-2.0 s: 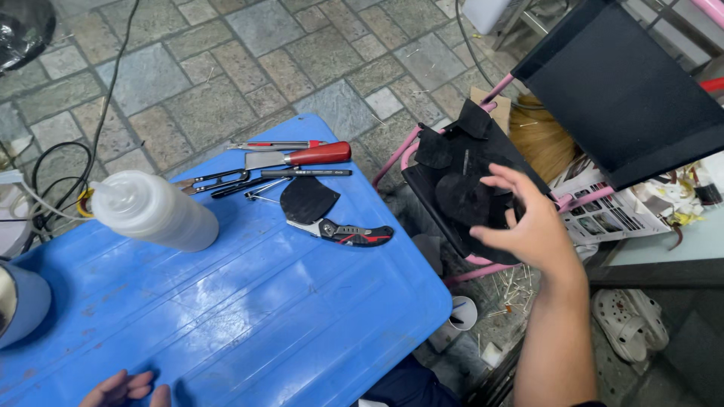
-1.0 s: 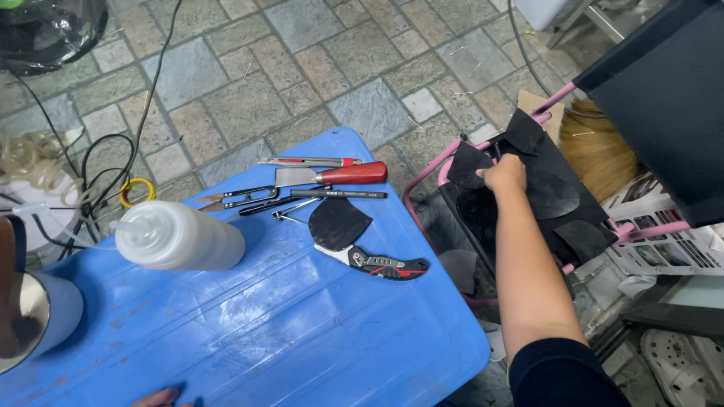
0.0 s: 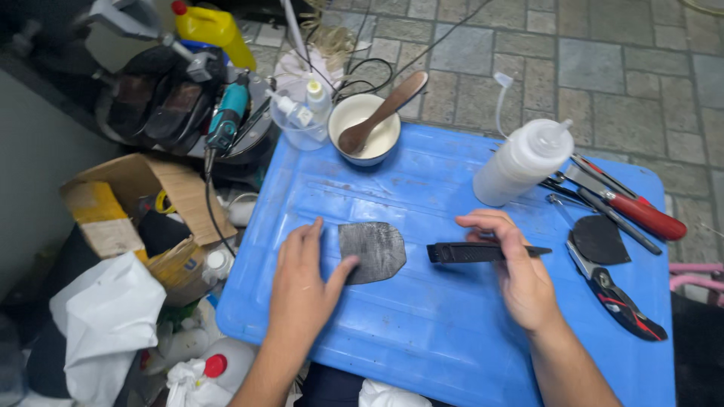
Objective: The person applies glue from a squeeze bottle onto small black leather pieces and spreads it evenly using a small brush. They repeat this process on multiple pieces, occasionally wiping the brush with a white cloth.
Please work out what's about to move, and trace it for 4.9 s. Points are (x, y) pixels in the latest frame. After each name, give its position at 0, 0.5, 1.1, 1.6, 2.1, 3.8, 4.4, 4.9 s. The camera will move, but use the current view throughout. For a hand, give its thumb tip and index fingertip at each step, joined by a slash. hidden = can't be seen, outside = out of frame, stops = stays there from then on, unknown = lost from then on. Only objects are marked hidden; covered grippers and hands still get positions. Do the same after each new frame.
black leather heel piece: (372, 251) (346, 256) (346, 256) (346, 256) (346, 256) (346, 256) (385, 253) (409, 250)
small black brush: (484, 252) (461, 259) (431, 278) (428, 291) (430, 287) (472, 245) (493, 246) (485, 207)
white cloth: (393, 397) (397, 406) (411, 328) (382, 351) (391, 336) (408, 400) stops
large white squeeze bottle: (520, 164) (520, 164) (520, 164) (520, 164) (520, 164) (520, 164) (520, 164) (505, 153)
left hand: (351, 262)/(329, 236) outside (364, 296)/(369, 272) (382, 303)/(380, 297) (374, 280)/(381, 267) outside (389, 289)/(379, 212) (381, 203)/(380, 204)
right hand: (519, 231)/(465, 229) (513, 239)/(460, 243) (421, 290)/(411, 274) (431, 293)/(414, 285) (430, 288)/(423, 272) (480, 241)/(470, 232) (540, 189)/(485, 190) (540, 155)/(497, 141)

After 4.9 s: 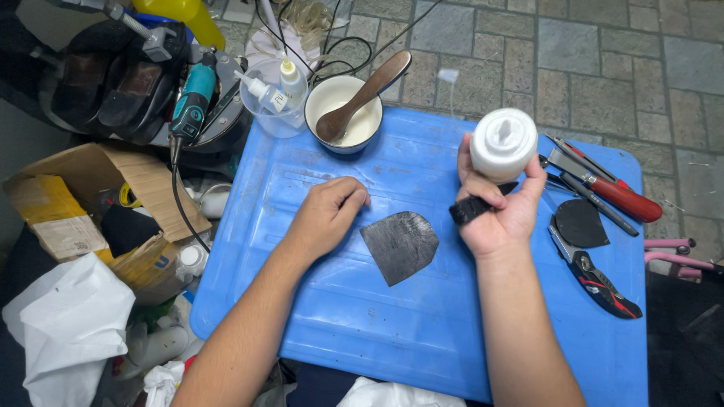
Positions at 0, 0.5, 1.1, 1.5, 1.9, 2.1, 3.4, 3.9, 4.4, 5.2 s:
black leather heel piece: (399, 246) (416, 243) (421, 266) (409, 255) (404, 253) stops
small black brush: (480, 203) (537, 237) (543, 245) (529, 240) (506, 237) (509, 237) hidden (505, 249) (526, 237) (483, 240)
large white squeeze bottle: (502, 147) (571, 184) (566, 198) (503, 207) (484, 203) (486, 202) (463, 229) (480, 216) (497, 207) (493, 183)
left hand: (371, 196)/(370, 196) (417, 285)/(402, 208) (388, 290)/(432, 218) (423, 302)/(375, 230) (410, 302)/(377, 221) (399, 305)/(370, 222) (328, 245)/(323, 225) (329, 246)/(325, 226) (337, 249)/(334, 229) (431, 294)/(379, 222)
right hand: (539, 150)/(495, 134) (591, 202)/(549, 178) (559, 216)/(558, 176) (477, 230)/(493, 193) (456, 225)/(474, 193) (458, 226)/(477, 193) (435, 256)/(455, 206) (450, 239)/(478, 193) (472, 228)/(490, 200) (544, 166)/(500, 170)

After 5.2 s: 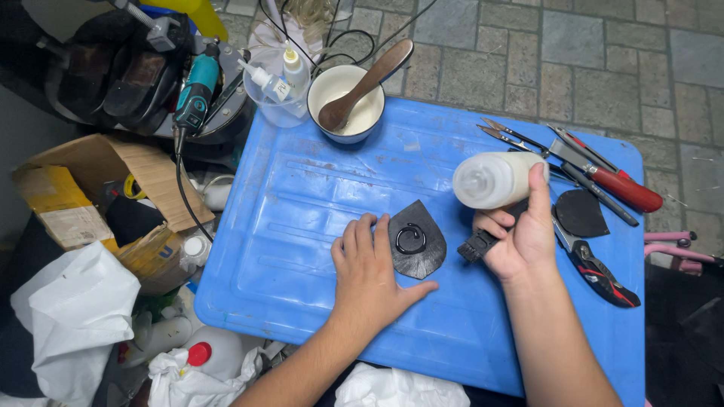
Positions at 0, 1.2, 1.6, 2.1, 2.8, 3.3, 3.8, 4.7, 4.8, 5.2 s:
black leather heel piece: (416, 240) (407, 233) (407, 237) (410, 238) (412, 249) (410, 254) (411, 262) (416, 268) stops
small black brush: (486, 236) (489, 220) (446, 218) (487, 209) (457, 224) (459, 240) (480, 244) (492, 240) (466, 248) (494, 248)
large white squeeze bottle: (498, 180) (508, 140) stops
left hand: (434, 289)/(383, 217) (396, 287)/(395, 206) (397, 288)/(395, 208) (404, 289)/(394, 210) (421, 296)/(384, 224) (433, 296)/(377, 238) (416, 315)/(380, 215) (425, 303)/(374, 247) (432, 302)/(375, 250) (409, 331)/(369, 227)
right hand: (549, 163)/(505, 167) (493, 214)/(483, 209) (437, 223)/(442, 217) (470, 208)/(475, 203) (456, 223)/(460, 222) (455, 239)/(463, 245) (470, 245)/(474, 239) (476, 236)/(481, 240) (462, 248)/(471, 251) (477, 250)/(482, 249)

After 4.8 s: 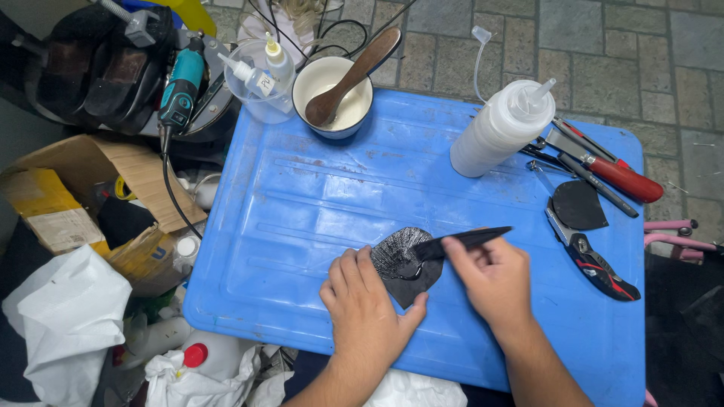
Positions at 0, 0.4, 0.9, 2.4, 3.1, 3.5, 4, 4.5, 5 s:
black leather heel piece: (406, 265) (404, 268) (412, 269) (418, 261) (410, 264) (412, 269) (420, 266) (425, 265) (425, 260)
small black brush: (459, 242) (487, 241) (463, 251) (489, 226) (467, 248) (473, 244) (498, 234) (507, 239) (516, 241)
left hand: (425, 298)/(365, 247) (401, 329)/(356, 224) (400, 307)/(411, 208) (437, 289)/(381, 228) (396, 312)/(396, 206) (401, 305)/(392, 214) (423, 306)/(387, 238) (433, 302)/(392, 241) (430, 296)/(390, 236)
right hand: (455, 242)/(464, 244) (471, 244)/(475, 242) (452, 249)/(457, 247) (472, 223)/(476, 223) (452, 252)/(455, 249) (461, 240)/(465, 238) (478, 234)/(482, 233) (490, 236)/(495, 236) (504, 238)/(508, 238)

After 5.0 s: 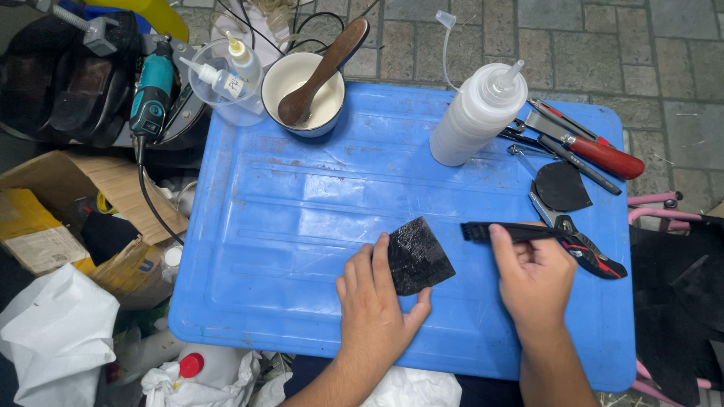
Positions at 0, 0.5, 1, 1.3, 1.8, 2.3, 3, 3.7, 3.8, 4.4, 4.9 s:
black leather heel piece: (419, 257) (413, 242) (414, 244) (414, 242) (404, 248) (398, 251) (384, 249) (367, 257) (367, 257) (386, 253) (391, 267)
small black brush: (510, 232) (468, 219) (458, 212) (454, 207) (452, 212) (469, 201) (426, 215) (469, 195) (471, 197) (453, 202) (459, 210)
left hand: (426, 293)/(382, 235) (448, 293)/(378, 210) (439, 281)/(384, 206) (433, 281)/(388, 202) (400, 292)/(397, 193) (381, 300)/(400, 197) (378, 296)/(376, 191) (329, 286)/(360, 189) (339, 306)/(340, 190) (390, 296)/(374, 204) (372, 302)/(402, 219)
right hand: (498, 229)/(502, 229) (457, 229)/(460, 222) (450, 215)/(454, 210) (446, 209)/(450, 208) (440, 212)/(442, 209) (450, 200)/(453, 203) (415, 219)/(418, 217) (458, 195)/(463, 194) (460, 197)/(465, 197) (439, 205)/(446, 203) (448, 217)/(452, 210)

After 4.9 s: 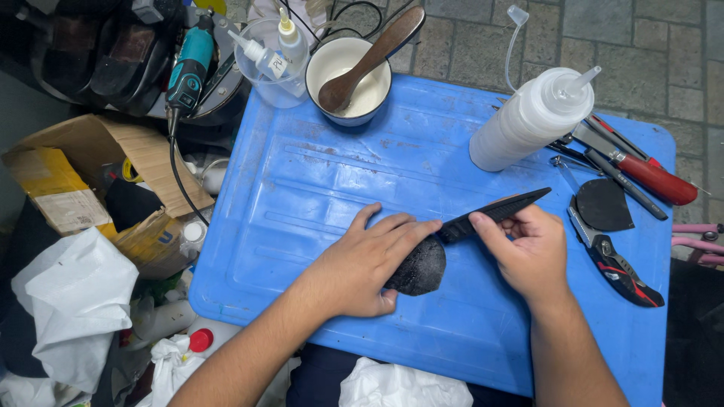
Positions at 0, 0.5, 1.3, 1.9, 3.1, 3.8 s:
black leather heel piece: (417, 265) (418, 255) (419, 249) (416, 248) (415, 252) (404, 260)
small black brush: (492, 214) (451, 242) (490, 205) (485, 196) (481, 191) (435, 259)
left hand: (393, 298)/(435, 217) (440, 293)/(388, 228) (415, 298)/(395, 215) (413, 297)/(392, 205) (409, 298)/(395, 209) (348, 265)/(322, 205)
right hand: (479, 220)/(484, 213) (440, 253)/(446, 245) (473, 207)/(480, 208) (465, 198)/(470, 204) (465, 189)/(472, 192) (431, 311)/(407, 219)

